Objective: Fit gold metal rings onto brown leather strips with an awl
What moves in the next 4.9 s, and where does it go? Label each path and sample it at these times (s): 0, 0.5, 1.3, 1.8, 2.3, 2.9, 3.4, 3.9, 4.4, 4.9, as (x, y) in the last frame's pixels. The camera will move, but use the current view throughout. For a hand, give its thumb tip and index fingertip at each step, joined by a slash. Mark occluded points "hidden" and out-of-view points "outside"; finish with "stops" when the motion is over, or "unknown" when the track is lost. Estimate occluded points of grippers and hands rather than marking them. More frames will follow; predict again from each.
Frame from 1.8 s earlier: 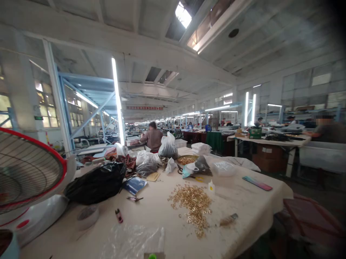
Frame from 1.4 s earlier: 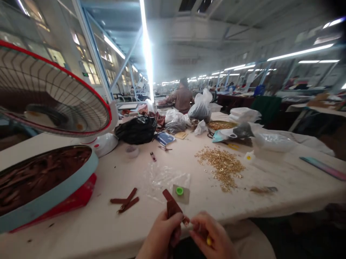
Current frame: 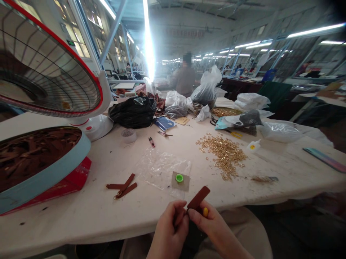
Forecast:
yellow-handled awl: (205, 212) (208, 216) (204, 216) (197, 209) (206, 203) (195, 173) (202, 179) (207, 191) (209, 207) (197, 207)
brown leather strip: (198, 199) (200, 204) (201, 206) (195, 202) (185, 191) (169, 179) (177, 180) (182, 184) (194, 196) (191, 200)
gold metal ring: (187, 211) (188, 220) (185, 211) hidden hidden hidden hidden hidden hidden hidden
left hand: (187, 217)/(186, 208) (190, 223)/(183, 231) (187, 214)/(188, 217) (183, 206)/(182, 212) (179, 196)/(175, 202) (166, 181)/(163, 188) (173, 186)/(171, 192) (179, 195)/(177, 200) (185, 206)/(182, 212) (180, 213)/(176, 215)
right hand: (189, 211)/(186, 209) (190, 217)/(190, 219) (187, 210)/(188, 213) (184, 203)/(182, 210) (205, 184)/(198, 194) (190, 165)/(188, 174) (207, 167)/(205, 181) (211, 176)/(208, 194) (195, 198)/(195, 210) (180, 210)/(185, 215)

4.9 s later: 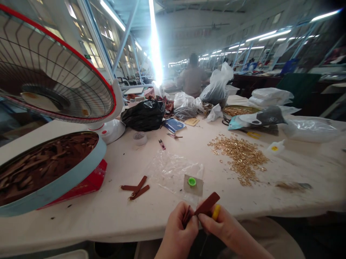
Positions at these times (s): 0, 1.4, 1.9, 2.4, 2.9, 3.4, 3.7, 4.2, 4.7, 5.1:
yellow-handled awl: (215, 214) (218, 228) (249, 186) (245, 195) (228, 225) (224, 228) (222, 231) (220, 232) (218, 233) (222, 239)
brown leather strip: (207, 204) (141, 184) stops
brown leather strip: hidden (188, 208) (182, 191) (191, 199) (196, 220) (192, 222) (190, 220) (185, 211) (185, 206) (198, 216)
brown leather strip: hidden hidden hidden (186, 194) hidden hidden hidden (184, 204) (187, 212) (190, 220)
gold metal ring: hidden hidden hidden (237, 188) (206, 211) (202, 216) (203, 220) (202, 220) (201, 219) hidden
left hand: (197, 218)/(192, 220) (194, 206)/(194, 205) (191, 191)/(189, 196) (205, 201)/(200, 207) (204, 217)/(206, 222) (199, 221)/(200, 226) (201, 219)/(197, 225) (199, 216)/(197, 217) (197, 217)/(195, 218) (203, 227)/(204, 230)
right hand: (196, 215)/(202, 221) (202, 218)/(205, 233) (244, 183)/(241, 183) (239, 190)/(238, 192) (208, 215)/(203, 214) (204, 219)/(200, 223) (203, 223)/(205, 231) (204, 221)/(205, 231) (202, 225)/(204, 231) (206, 231)/(210, 240)

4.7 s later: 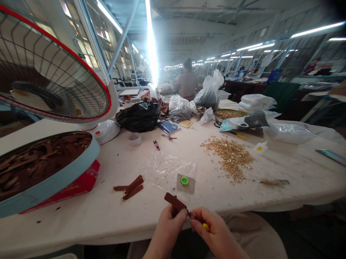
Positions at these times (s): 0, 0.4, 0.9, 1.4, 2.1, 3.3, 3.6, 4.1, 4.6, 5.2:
yellow-handled awl: (205, 227) (208, 230) (214, 224) (208, 215) (202, 203) (202, 174) (202, 176) (200, 175) (213, 193) (214, 211)
brown leather strip: (176, 203) (188, 212) (207, 210) (203, 203) (193, 197) (175, 181) (175, 181) (175, 182) (188, 186) (199, 198)
brown leather strip: (178, 208) (181, 215) (184, 225) (183, 217) (178, 205) (162, 189) (163, 192) (162, 191) (171, 199) (179, 214)
left hand: (187, 213)/(185, 214) (192, 221)/(193, 224) (196, 222)/(194, 225) (194, 215)/(190, 223) (190, 204)/(186, 214) (172, 186)/(169, 195) (173, 189)/(169, 198) (172, 188)/(169, 197) (183, 198)/(180, 207) (197, 215)/(191, 223)
right hand: (191, 220)/(193, 226) (194, 224)/(198, 232) (198, 216)/(199, 217) (192, 210)/(192, 214) (192, 196)/(191, 207) (202, 166)/(197, 175) (199, 168)/(196, 177) (201, 167)/(197, 177) (218, 177)/(213, 194) (198, 206)/(197, 216)

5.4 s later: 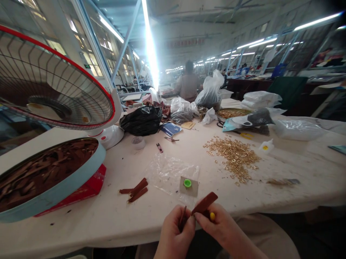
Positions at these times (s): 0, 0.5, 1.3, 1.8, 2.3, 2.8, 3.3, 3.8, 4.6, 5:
yellow-handled awl: (212, 216) (199, 204) (234, 173) (219, 211) (219, 214) (217, 215) (212, 220) (211, 229) (215, 224) (213, 227)
brown leather strip: (205, 203) (156, 188) (138, 186) stops
brown leather strip: (183, 217) (143, 203) (159, 200) (183, 216) (179, 211) (179, 214) (176, 204) (179, 199) (203, 208) (205, 206)
gold metal ring: hidden hidden hidden (201, 203) (200, 209) (197, 212) (193, 214) (194, 214) hidden hidden
left hand: (195, 216)/(190, 224) (151, 198)/(149, 205) (163, 196)/(164, 197) (196, 207)/(195, 210) (194, 206)/(191, 211) (192, 209)/(191, 213) (190, 207)/(191, 215) (192, 210)/(193, 214) (202, 224)/(203, 226) (198, 221)/(196, 228)
right hand: (194, 213)/(194, 218) (187, 201)/(185, 202) (232, 175)/(232, 176) (202, 204)/(204, 208) (201, 209)/(203, 214) (198, 211)/(200, 217) (195, 212)/(197, 221) (196, 219)/(196, 226) (201, 215)/(201, 221) (198, 215)/(198, 219)

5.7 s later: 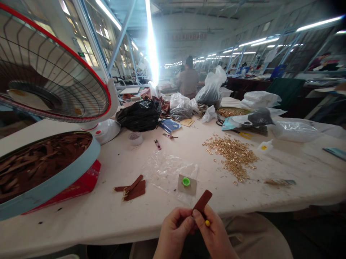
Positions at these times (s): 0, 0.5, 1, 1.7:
yellow-handled awl: (207, 223) (210, 202) (203, 175) (215, 184)
brown leather strip: (202, 203) (192, 196) (176, 180) (185, 181)
left hand: (194, 217)/(195, 217) (187, 207)/(187, 211) (173, 188)/(173, 194) (182, 191)/(182, 198)
right hand: (195, 212)/(192, 216) (207, 190)/(201, 198) (203, 167)/(198, 175) (221, 170)/(213, 181)

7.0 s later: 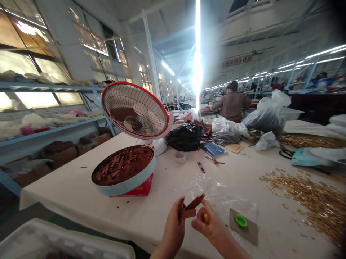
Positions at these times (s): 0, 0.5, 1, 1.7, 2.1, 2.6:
yellow-handled awl: (207, 218) (184, 210) (203, 215) (294, 248) outside outside
bunch of brown leather strips: (187, 209) (178, 205) (180, 204) (202, 222) (229, 244) (219, 216)
brown leather strip: hidden hidden hidden (243, 225) (255, 249) (227, 216)
left hand: (185, 214)/(183, 199) (184, 216)/(178, 196) (184, 206)/(184, 202) (221, 226)/(217, 233) (241, 248)/(242, 242) (239, 221)/(231, 229)
right hand: (191, 218)/(193, 201) (178, 207)/(177, 205) (190, 209)/(189, 203) (258, 230)/(263, 238) (261, 250)/outside outside/(337, 246)

